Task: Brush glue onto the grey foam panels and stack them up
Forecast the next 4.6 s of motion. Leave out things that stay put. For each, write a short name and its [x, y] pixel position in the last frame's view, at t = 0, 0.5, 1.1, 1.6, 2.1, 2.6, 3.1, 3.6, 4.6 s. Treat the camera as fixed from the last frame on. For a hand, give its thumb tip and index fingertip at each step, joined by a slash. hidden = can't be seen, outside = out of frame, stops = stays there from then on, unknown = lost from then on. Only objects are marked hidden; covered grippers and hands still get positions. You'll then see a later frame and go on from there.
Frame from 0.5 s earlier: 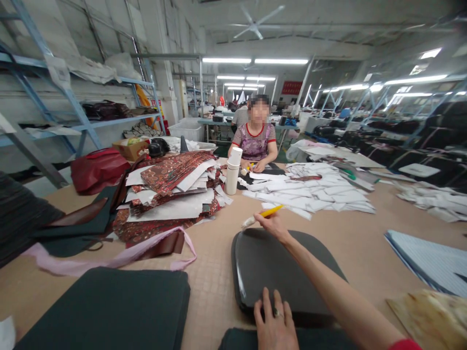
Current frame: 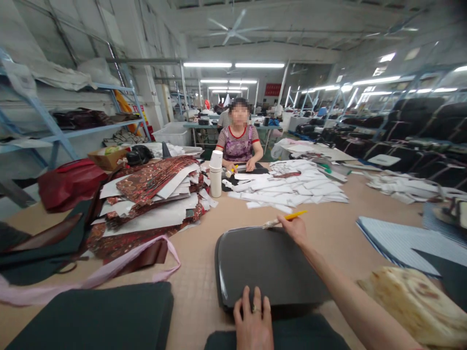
yellow-handled glue brush: [285, 219] [308, 220] [323, 230] [358, 268] [320, 288] [271, 314] [297, 307] [422, 310] [458, 348]
left hand: [266, 316]/[267, 299] [261, 317]/[267, 297] [257, 318]/[267, 296] [261, 317]/[269, 297] [235, 285]/[246, 268] [218, 285]/[231, 265] [217, 288]/[231, 266] [257, 304]/[261, 275] [260, 301]/[270, 297]
right hand: [280, 216]/[282, 225] [304, 219]/[302, 222] [315, 227]/[311, 227] [344, 262]/[338, 261] unknown

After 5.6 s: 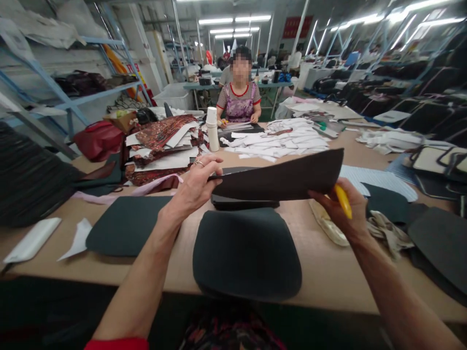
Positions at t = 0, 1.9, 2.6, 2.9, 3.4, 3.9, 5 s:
yellow-handled glue brush: hidden [359, 267] [314, 263] [310, 262] [308, 263] [306, 260] [286, 268]
grey foam panel: [279, 180] [262, 238] [244, 251] [244, 252] [243, 253] [242, 252] [239, 254]
left hand: [220, 179]/[222, 177] [215, 249]/[193, 219] [205, 258]/[185, 233] [206, 258]/[186, 232] [207, 260]/[187, 232] [207, 260]/[192, 231] [203, 262]/[189, 234]

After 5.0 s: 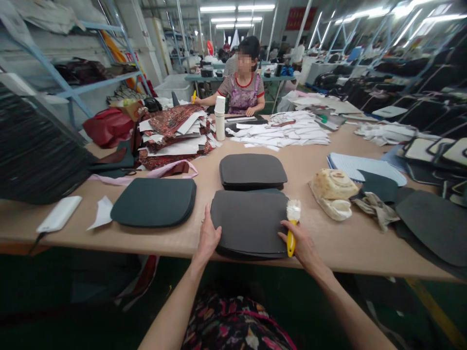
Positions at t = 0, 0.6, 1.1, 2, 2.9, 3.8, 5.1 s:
yellow-handled glue brush: [292, 230] [293, 229] [292, 229] [292, 230] [293, 232] [286, 210] [285, 219]
grey foam panel: [250, 222] [250, 220] [249, 220] [248, 220] [249, 224] [259, 218] [246, 218]
left hand: [220, 227]/[207, 204] [220, 224]/[207, 200] [219, 225]/[206, 199] [218, 226]/[212, 200] [225, 229]/[233, 223] [254, 206]/[258, 195] [215, 207]/[214, 198]
right hand: [282, 232]/[282, 223] [280, 231]/[282, 223] [278, 232]/[282, 225] [277, 231]/[282, 225] [280, 233]/[281, 225] [280, 210]/[277, 206] [273, 224]/[273, 218]

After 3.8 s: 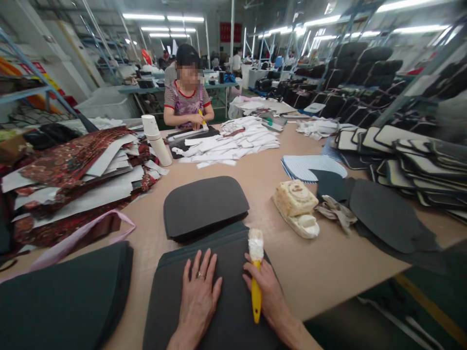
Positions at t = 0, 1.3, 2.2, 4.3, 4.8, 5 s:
grey foam panel: [223, 303] [206, 302] [209, 299] [166, 312] [163, 311] [167, 310]
left hand: [214, 277]/[216, 256] [154, 307]/[150, 289] [145, 310]/[147, 300] [144, 312]/[154, 306] stops
right hand: [248, 274]/[243, 269] [246, 287]/[245, 277] [251, 288]/[254, 278] unknown

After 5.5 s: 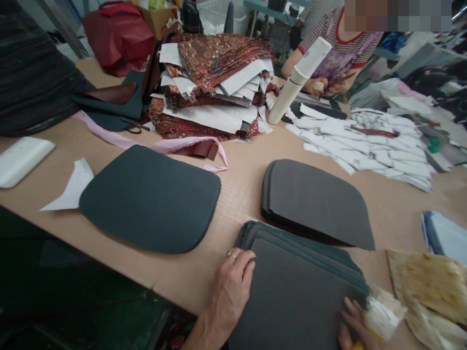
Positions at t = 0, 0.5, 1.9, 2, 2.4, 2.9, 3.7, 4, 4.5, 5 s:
yellow-handled glue brush: [373, 330] [371, 329] [305, 272] [303, 270] [300, 268] [324, 276] [363, 309] [364, 310] [372, 343] [352, 311]
grey foam panel: [298, 300] [296, 299] outside outside outside outside outside outside outside [333, 344]
left hand: [249, 261]/[257, 259] [247, 261]/[256, 256] [257, 276]/[279, 243] [258, 275]/[277, 241] [258, 276]/[274, 238] [260, 263]/[278, 246] [340, 308]/[335, 275] [286, 278]/[290, 253] [253, 304]/[261, 278] [235, 258]/[237, 234]
right hand: [338, 326]/[339, 315] [341, 327]/[338, 314] [300, 274]/[290, 264] [295, 270]/[286, 259] [291, 270]/[284, 259] [314, 276]/[309, 264] [345, 301]/[343, 286] [346, 301]/[344, 287] [351, 330]/[353, 314] [332, 306]/[332, 289]

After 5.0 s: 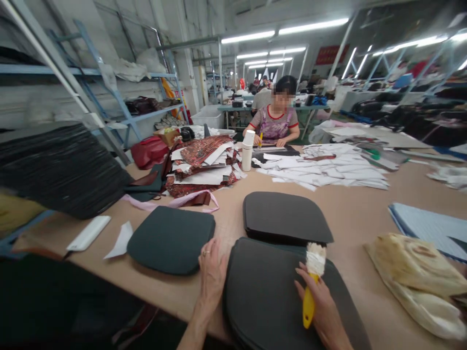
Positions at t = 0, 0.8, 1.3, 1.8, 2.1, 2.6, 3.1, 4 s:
yellow-handled glue brush: [312, 285] [255, 257] [216, 228] [275, 242] [337, 282] [369, 305] [360, 239] [259, 194]
grey foam panel: [288, 299] [299, 349] [299, 349] [299, 349] [299, 349] [299, 349] hidden hidden
dark green fabric panel: [171, 238] [165, 240] [173, 245] [235, 263] [277, 285] [289, 295] [288, 288] [286, 258]
left hand: [221, 257]/[220, 241] [183, 249]/[186, 252] [193, 273]/[193, 268] [201, 272]/[197, 266] [222, 269]/[219, 254] [263, 288]/[270, 276] [289, 255]/[291, 240] [283, 238]/[280, 228]
right hand: [298, 285]/[297, 273] [241, 260]/[243, 247] [206, 234]/[209, 219] [259, 245]/[265, 228] [320, 283]/[321, 264] [350, 304]/[347, 281] [357, 232]/[337, 228] [251, 194]/[250, 196]

